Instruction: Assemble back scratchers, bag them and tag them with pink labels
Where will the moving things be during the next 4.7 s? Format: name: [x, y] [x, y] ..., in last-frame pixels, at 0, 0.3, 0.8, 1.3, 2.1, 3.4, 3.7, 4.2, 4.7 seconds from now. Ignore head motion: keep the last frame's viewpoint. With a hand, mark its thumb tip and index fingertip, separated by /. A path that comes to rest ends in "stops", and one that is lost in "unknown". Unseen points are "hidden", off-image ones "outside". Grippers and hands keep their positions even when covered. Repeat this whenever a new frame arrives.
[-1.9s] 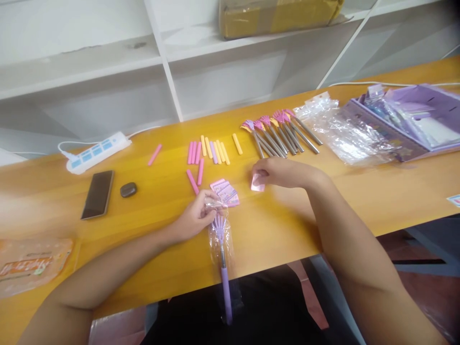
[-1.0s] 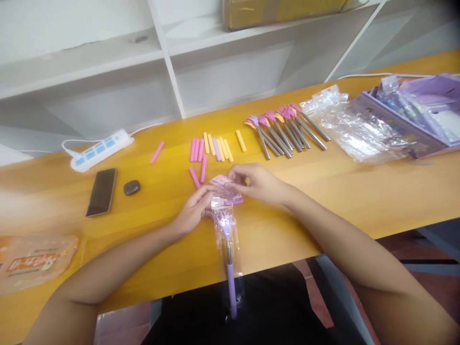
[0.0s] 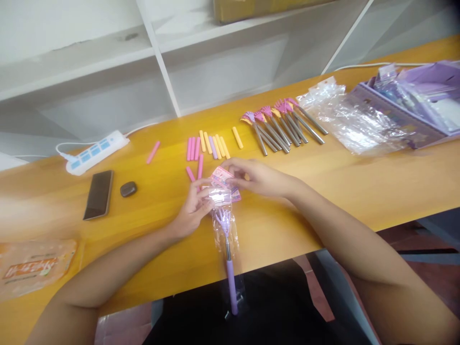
pink label card: [221, 176] [223, 176] [222, 177] [222, 179] [219, 188] [219, 198] [221, 199] [221, 201] [221, 207]
left hand: [214, 202]/[212, 184] [213, 201]/[216, 183] [211, 201]/[213, 178] [212, 201]/[216, 183] [215, 208]/[217, 185] [215, 210]/[216, 183] [217, 210]/[215, 179] [219, 209]/[222, 191] [218, 201]/[220, 195]
right hand: [228, 181]/[219, 174] [227, 183]/[220, 176] [229, 184]/[218, 172] [228, 185]/[220, 175] [229, 192]/[216, 184] [228, 185]/[218, 178] [225, 188]/[224, 187] [226, 199]/[228, 201] [226, 206]/[232, 207]

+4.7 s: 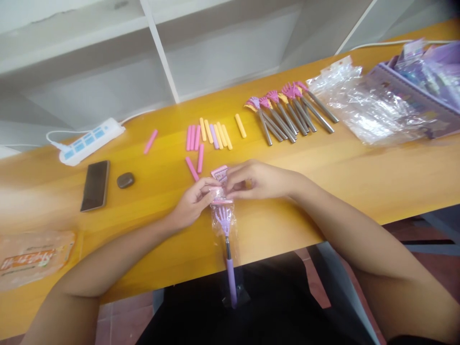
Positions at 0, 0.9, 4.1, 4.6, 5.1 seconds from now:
purple back scratcher in clear bag: [228, 248] [228, 250] [423, 59] hidden hidden
telescopic back scratcher with purple claw: [263, 122] [263, 122] [263, 122] [263, 122] [262, 89]
left hand: [218, 193]/[221, 187] [222, 201]/[220, 193] [227, 213]/[231, 216] [229, 217]/[231, 221] [229, 220]/[231, 222]
right hand: [227, 199]/[234, 199] [226, 207]/[232, 204] [444, 24]/[424, 30] [264, 106]/[274, 113] [247, 109]/[252, 106]

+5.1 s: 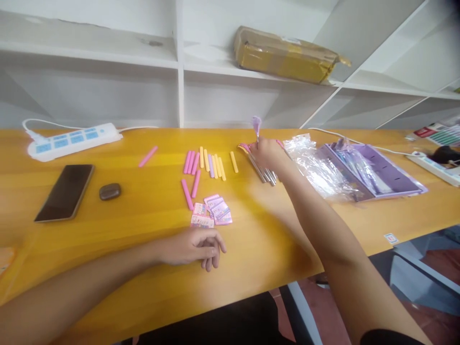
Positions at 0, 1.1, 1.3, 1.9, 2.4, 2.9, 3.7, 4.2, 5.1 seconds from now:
telescopic back scratcher with purple claw: [259, 140] [211, 164] [214, 192] [263, 191] [262, 191] stops
purple handle grip: [211, 166] [212, 166] [210, 195] [204, 221] [209, 222] [211, 224] [212, 227] stops
left hand: [224, 252]/[222, 254] [221, 248]/[221, 248] [214, 226]/[221, 231] [215, 228]/[211, 232] [214, 228]/[219, 235] [217, 230]/[217, 240] [218, 231]/[216, 243] [218, 233]/[216, 244] [219, 237]/[217, 247]
right hand: [243, 150]/[246, 148] [216, 179]/[207, 147] [213, 220]/[203, 166] [252, 181]/[255, 200] [255, 176]/[252, 193] [249, 176]/[248, 188] [247, 180]/[246, 188] [247, 182]/[246, 189] [246, 184]/[238, 194]

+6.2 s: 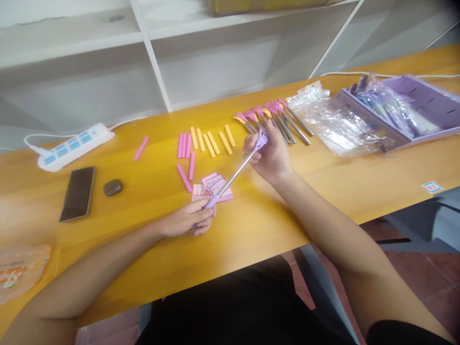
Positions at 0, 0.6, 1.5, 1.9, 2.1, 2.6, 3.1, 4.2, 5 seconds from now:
telescopic back scratcher with purple claw: [242, 166] [233, 175] [221, 192] [220, 195] [219, 197] [223, 193] [234, 173] [285, 77] [217, 102]
purple handle grip: [208, 207] [203, 217] [204, 222] [204, 224] [204, 224] [204, 219] [198, 211] [94, 151] [136, 142]
left hand: [214, 209]/[210, 218] [222, 229]/[204, 221] [225, 234]/[205, 227] [224, 238]/[203, 229] [225, 234]/[202, 230] [218, 232]/[200, 227] [213, 221]/[196, 219] [105, 155]/[102, 167] [138, 139]/[137, 156]
right hand: [267, 117]/[250, 144] [255, 131]/[237, 157] [232, 162]/[217, 191] [228, 168]/[212, 198] [225, 168]/[209, 198] [233, 167]/[214, 187] [258, 136]/[239, 156] outside [300, 42]/[283, 59]

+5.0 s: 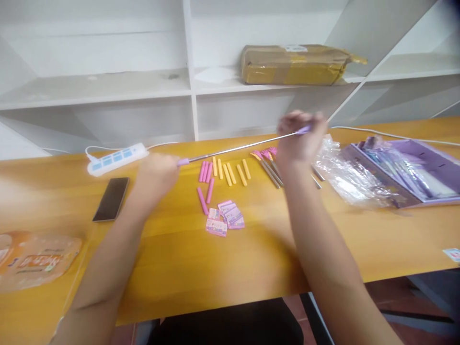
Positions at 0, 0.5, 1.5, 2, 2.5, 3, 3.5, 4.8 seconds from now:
telescopic back scratcher with purple claw: [246, 146] [212, 160] [268, 129] [269, 131] [269, 132] [213, 163] [214, 158] [285, 130]
purple handle grip: [175, 164] [181, 170] [113, 144] [125, 147] [133, 149] [185, 172] [185, 168] [128, 147]
left hand: [178, 163]/[172, 174] [183, 167]/[177, 177] [113, 147]/[112, 155] [127, 148]/[126, 159] [138, 149]/[136, 158] [185, 169]/[185, 179] [185, 166]/[182, 177] [132, 147]/[126, 159]
right hand: [315, 114]/[301, 126] [241, 132]/[212, 148] [400, 96]/[408, 94] [395, 112]/[412, 111] unknown

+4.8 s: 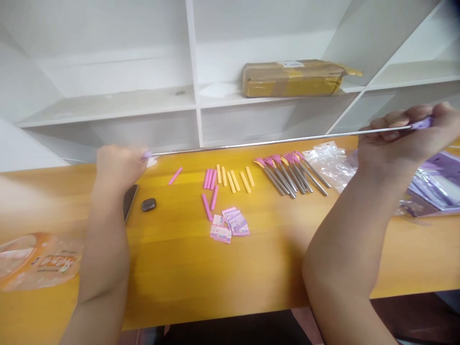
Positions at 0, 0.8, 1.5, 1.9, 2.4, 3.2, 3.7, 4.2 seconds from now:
telescopic back scratcher with purple claw: [284, 140] [275, 142] [240, 152] [228, 161] [217, 171] [211, 159] stops
purple handle grip: [140, 156] [142, 157] [175, 168] [185, 174] [192, 180] [182, 172] stops
left hand: [144, 157]/[139, 167] [145, 160]/[143, 167] [175, 166]/[172, 178] [185, 172]/[184, 183] [191, 178]/[190, 187] [188, 172]/[183, 184] stops
right hand: [436, 108]/[435, 125] [407, 116]/[398, 124] [301, 118]/[291, 135] [259, 136]/[245, 150] [235, 150]/[217, 164] [226, 174]/[235, 178] [337, 171]/[364, 173] [368, 172]/[374, 172]

